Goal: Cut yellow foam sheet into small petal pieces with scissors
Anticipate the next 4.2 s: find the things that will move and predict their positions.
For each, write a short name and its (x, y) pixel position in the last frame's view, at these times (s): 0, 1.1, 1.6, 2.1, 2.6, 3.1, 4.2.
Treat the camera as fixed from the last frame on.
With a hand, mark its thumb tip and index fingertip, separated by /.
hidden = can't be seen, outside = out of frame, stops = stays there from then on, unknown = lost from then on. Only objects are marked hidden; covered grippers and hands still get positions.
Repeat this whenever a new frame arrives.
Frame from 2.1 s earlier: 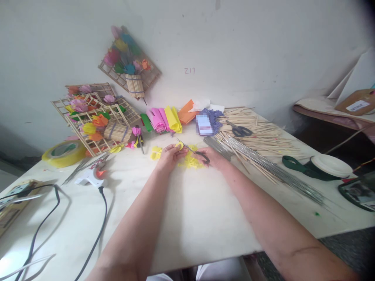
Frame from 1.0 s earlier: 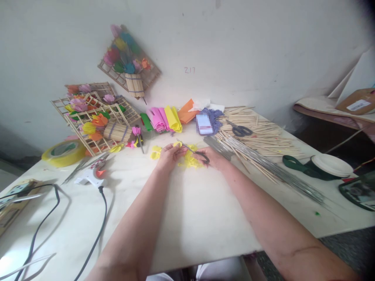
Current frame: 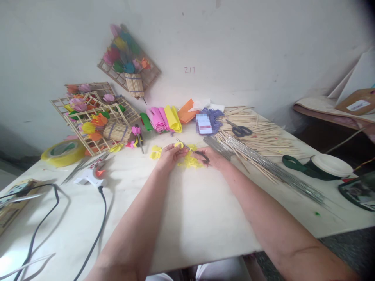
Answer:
left hand: (182, 145)/(181, 147) (183, 146)/(182, 148) (182, 146)/(181, 148) (182, 145)/(180, 147) (184, 147)/(183, 149) (183, 147)/(181, 148) (167, 148)/(169, 149)
right hand: (191, 157)/(198, 160) (192, 156)/(198, 160) (192, 156)/(199, 160) (192, 157)/(199, 160) (191, 157)/(198, 160) (199, 155)/(204, 158) (200, 157)/(201, 155)

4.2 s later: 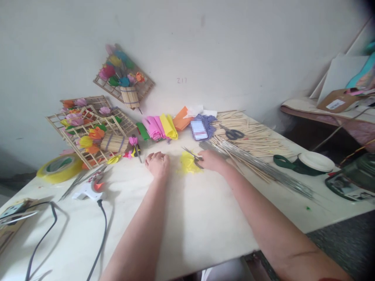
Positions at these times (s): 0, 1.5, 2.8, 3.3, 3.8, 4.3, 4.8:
black-handled scissors: (195, 158) (193, 164) (193, 164) (192, 162) (195, 161) (204, 157) (201, 160)
left hand: (164, 156)/(167, 157) (169, 158)/(171, 151) (172, 158)/(172, 151) (177, 160)/(179, 155) (178, 160)/(179, 150) (180, 160)/(182, 152) (178, 157)/(177, 152)
right hand: (197, 163)/(198, 161) (191, 133)/(202, 125) (192, 130)/(196, 125) (196, 167)/(196, 162) (201, 167)/(196, 161) (203, 160)/(203, 161) (201, 164)/(199, 163)

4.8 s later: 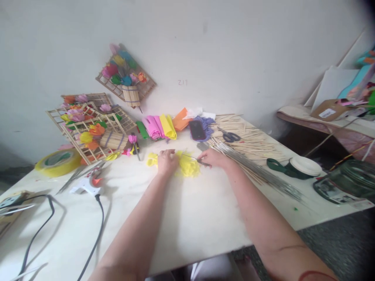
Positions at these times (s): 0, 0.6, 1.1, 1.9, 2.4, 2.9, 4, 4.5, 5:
black-handled scissors: (198, 160) (197, 158) (194, 154) (191, 150) (190, 150) (190, 157) stops
small yellow foam piece: hidden hidden hidden (183, 153) (181, 154) (176, 150) stops
left hand: (176, 156)/(175, 151) (177, 156)/(176, 157) (175, 156)/(177, 156) (185, 157)/(184, 150) (183, 156)/(180, 158) (177, 153)/(174, 153) stops
right hand: (198, 164)/(196, 163) (194, 162)/(193, 161) (189, 158)/(189, 153) (188, 155)/(188, 148) (187, 155)/(186, 148) (186, 158)/(190, 161) (185, 161)/(188, 162) stops

